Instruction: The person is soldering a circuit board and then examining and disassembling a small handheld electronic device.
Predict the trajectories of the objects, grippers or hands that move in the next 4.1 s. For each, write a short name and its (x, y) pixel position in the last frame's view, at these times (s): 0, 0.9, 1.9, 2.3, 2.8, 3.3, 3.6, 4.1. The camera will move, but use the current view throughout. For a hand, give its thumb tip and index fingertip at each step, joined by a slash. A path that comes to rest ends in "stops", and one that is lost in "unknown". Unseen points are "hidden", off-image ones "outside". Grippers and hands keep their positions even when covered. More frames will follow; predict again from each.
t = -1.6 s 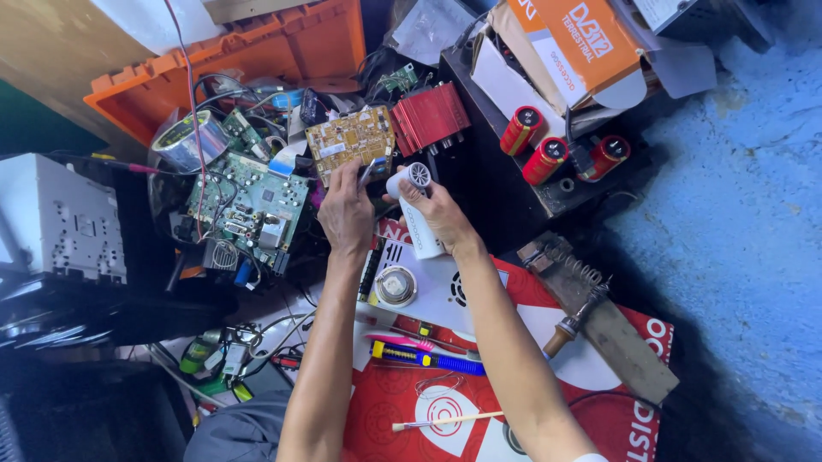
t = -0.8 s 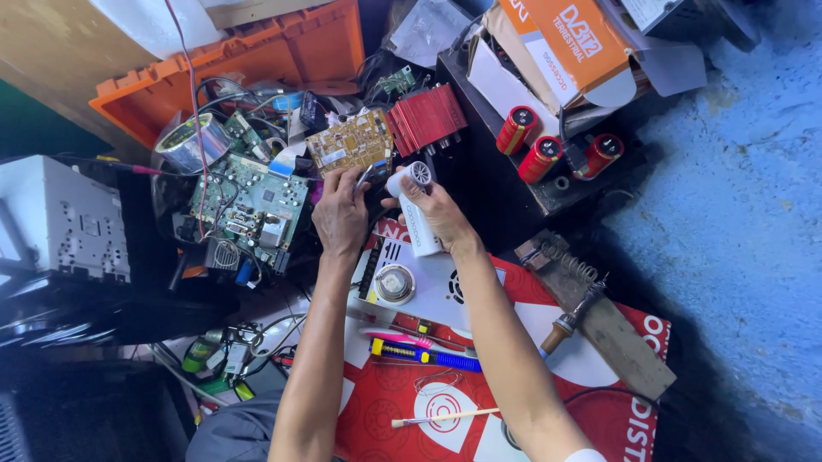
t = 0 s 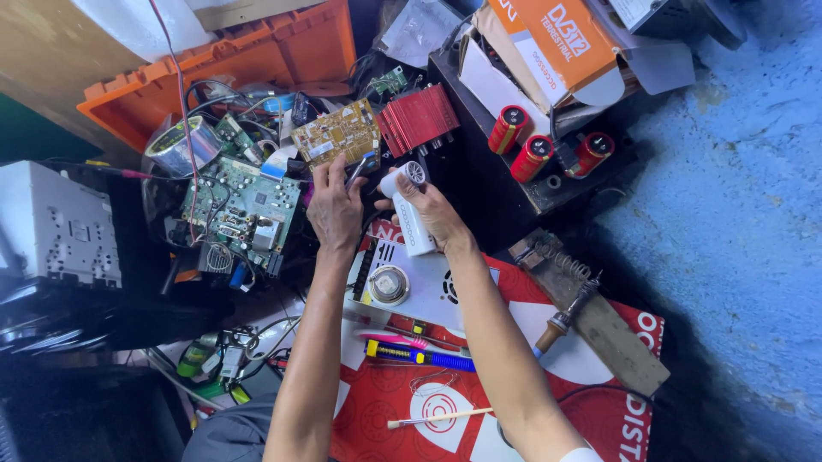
white handheld mini fan: (410, 207) (462, 273) (472, 281) (475, 286) (464, 285) (462, 298) (458, 301) (449, 300)
small round fan grille: (415, 172) (467, 238) (474, 249) (470, 255) (453, 253) (448, 258) (455, 260) (459, 262)
purple tester screwdriver: (358, 169) (370, 275) (396, 244) (378, 251) (430, 274) (423, 282) stops
left hand: (365, 176)/(344, 154) (405, 273)/(380, 255) (408, 249)/(419, 223) (372, 233)/(412, 227) (457, 269)/(451, 244) (452, 272)/(450, 244) (461, 274)/(456, 247) (457, 271)/(458, 265)
right hand: (393, 171)/(387, 169) (447, 250)/(445, 221) (466, 271)/(458, 224) (460, 276)/(460, 231) (469, 265)/(466, 228) (462, 271)/(460, 248) (465, 270)/(467, 259) (461, 272)/(456, 249)

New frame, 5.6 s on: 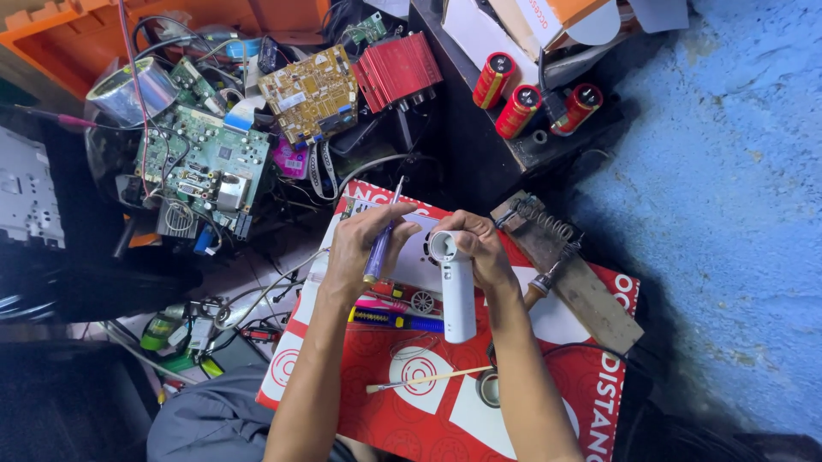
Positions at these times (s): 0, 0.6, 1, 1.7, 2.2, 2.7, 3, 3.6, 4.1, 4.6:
purple tester screwdriver: (383, 240) (351, 231) (340, 232) (350, 224) (325, 226) (419, 266) (423, 265) (428, 271) (429, 273) (419, 268)
small round metal tin: (377, 252) (377, 252) (368, 243) (370, 220) stops
left hand: (417, 223)/(420, 209) (385, 213)/(382, 186) (382, 263)/(368, 205) (384, 240)/(369, 195) (355, 210)/(351, 178) (450, 256)/(445, 228) (459, 261)/(445, 226) (462, 269)/(453, 234) (463, 269)/(453, 236) (456, 261)/(444, 226)
right hand: (454, 235)/(437, 230) (463, 217)/(440, 215) (465, 213)/(442, 216) (471, 225)/(439, 223) (471, 218)/(437, 220) (477, 211)/(440, 220) (481, 198)/(444, 217) stops

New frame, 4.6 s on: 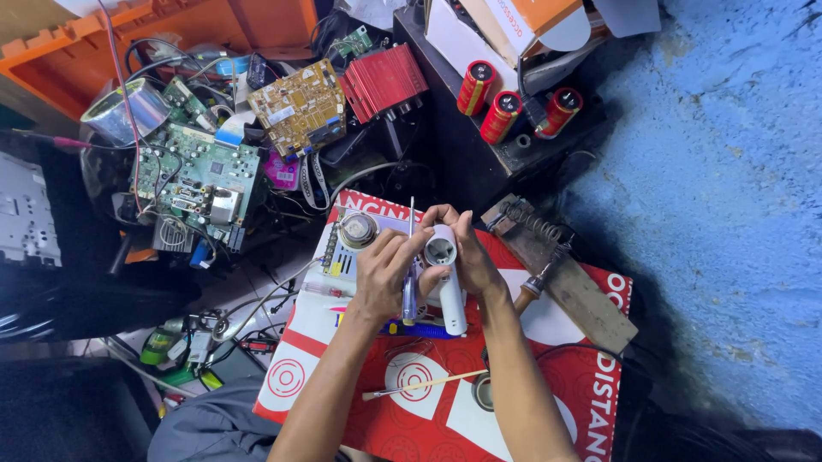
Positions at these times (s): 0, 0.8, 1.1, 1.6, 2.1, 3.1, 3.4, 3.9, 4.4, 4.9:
white handheld mini fan: (447, 277) (439, 257) (440, 252) (440, 253) (441, 251) (442, 249) (444, 246) (447, 245) stops
purple tester screwdriver: (410, 272) (397, 256) (398, 252) (395, 248) (396, 247) stops
left hand: (446, 264)/(433, 230) (425, 241)/(417, 206) (426, 245)/(419, 204) (427, 241)/(420, 203) (429, 241)/(422, 202) (428, 238)/(421, 201) (430, 238)/(420, 200) stops
right hand: (470, 207)/(424, 221) (446, 226)/(424, 195) (451, 223)/(431, 194) (447, 228)/(438, 194) (447, 226)/(438, 193) (450, 218)/(433, 185) (454, 212)/(436, 183) (454, 211)/(436, 183) (455, 211)/(437, 184) (442, 238)/(434, 191)

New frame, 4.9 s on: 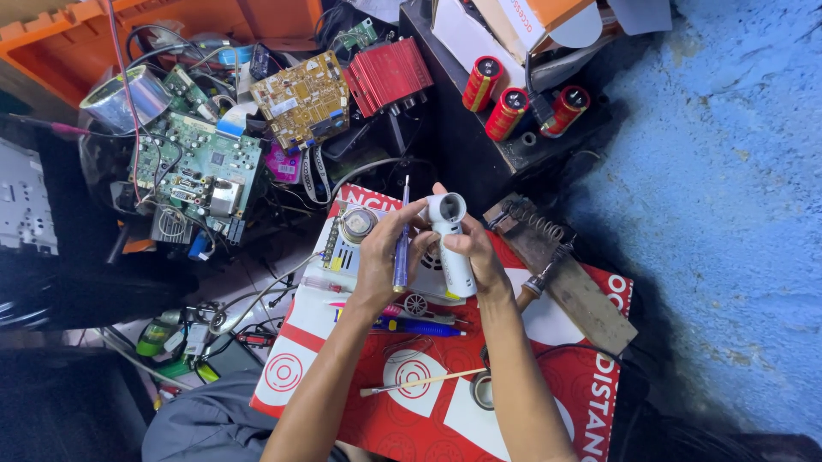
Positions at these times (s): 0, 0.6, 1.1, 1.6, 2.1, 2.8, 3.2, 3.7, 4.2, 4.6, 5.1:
white handheld mini fan: (453, 244) (451, 242) (447, 239) (445, 242) (440, 240) (431, 243) (431, 238) (442, 231) (448, 231) (445, 231) (441, 235)
left hand: (437, 235)/(427, 201) (418, 222)/(416, 194) (418, 225)/(416, 200) (421, 228)/(409, 197) (423, 232)/(407, 196) (414, 222)/(407, 191) (423, 229)/(417, 193) (430, 239)/(427, 207) (436, 242)/(431, 211) (431, 237)/(428, 209) (428, 231)/(426, 209)
right hand: (444, 237)/(437, 189) (467, 225)/(425, 195) (463, 227)/(430, 188) (459, 220)/(446, 180) (455, 223)/(448, 182) (440, 242)/(443, 193) (434, 246)/(446, 190) (432, 255)/(456, 183) (439, 255)/(462, 187) (437, 250)/(460, 185) (434, 247)/(451, 186)

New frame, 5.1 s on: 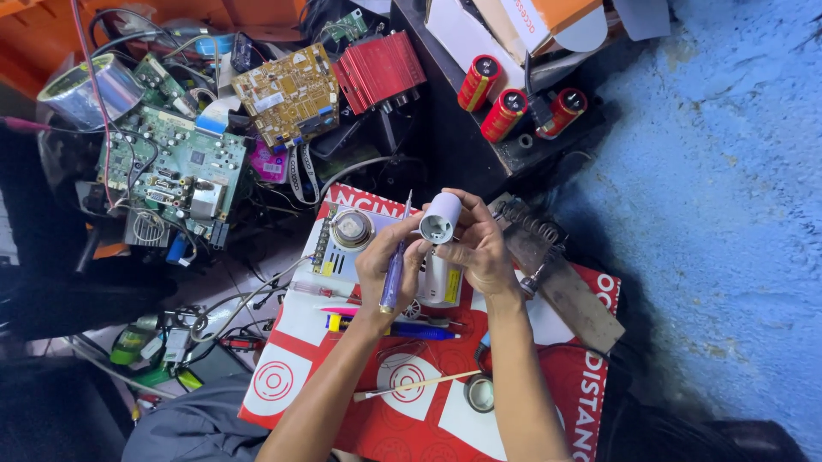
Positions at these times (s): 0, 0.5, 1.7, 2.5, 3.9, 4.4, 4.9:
white handheld mini fan: (438, 241) (438, 250) (442, 265) (451, 248) stops
purple tester screwdriver: (396, 263) (396, 262) (390, 266) (331, 273) (381, 265) stops
long screwdriver with clear pink handle: (325, 293) (325, 293) (325, 293) (325, 293) (325, 293) (325, 293) (379, 321)
left hand: (426, 238)/(424, 215) (427, 237)/(422, 212) (430, 239)/(416, 222) (365, 229)/(347, 220) (382, 297)/(398, 298) (369, 317)/(368, 316) (367, 319)/(366, 318)
right hand: (430, 252)/(446, 189) (437, 249)/(441, 194) (441, 240)/(421, 218) (462, 232)/(434, 191) stops

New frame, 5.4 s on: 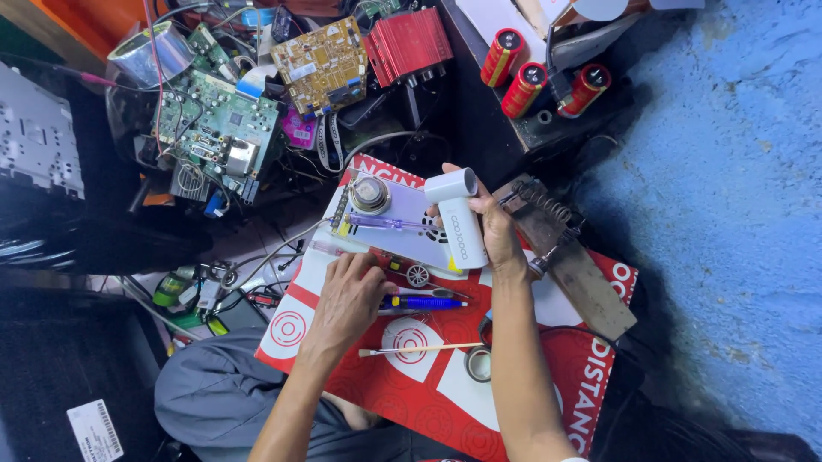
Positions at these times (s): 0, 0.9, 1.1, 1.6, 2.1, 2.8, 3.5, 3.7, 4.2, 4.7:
white handheld mini fan: (459, 217) (459, 214) (462, 210) (462, 207) (463, 210) (475, 224) (480, 229) stops
long screwdriver with clear pink handle: (380, 272) (394, 271) (398, 233) (390, 177) (320, 155) (287, 151) (266, 144) (253, 142) (250, 138) (267, 136)
left hand: (395, 283)/(381, 284) (369, 270)/(388, 267) (378, 237)/(381, 229) (383, 185)/(386, 160) (338, 167)/(353, 160) (331, 179)/(352, 181) (342, 199)/(362, 197) (346, 210)/(364, 208) (357, 219)/(376, 218) (356, 216)/(375, 214)
right hand: (467, 202)/(445, 161) (463, 201)/(448, 157) (463, 197)/(463, 154) (458, 194)/(472, 152) (450, 204)/(478, 154) (494, 205)/(474, 177) (503, 210)/(487, 184) (506, 210)/(484, 184) (505, 214)/(483, 189) (499, 218)/(485, 191)

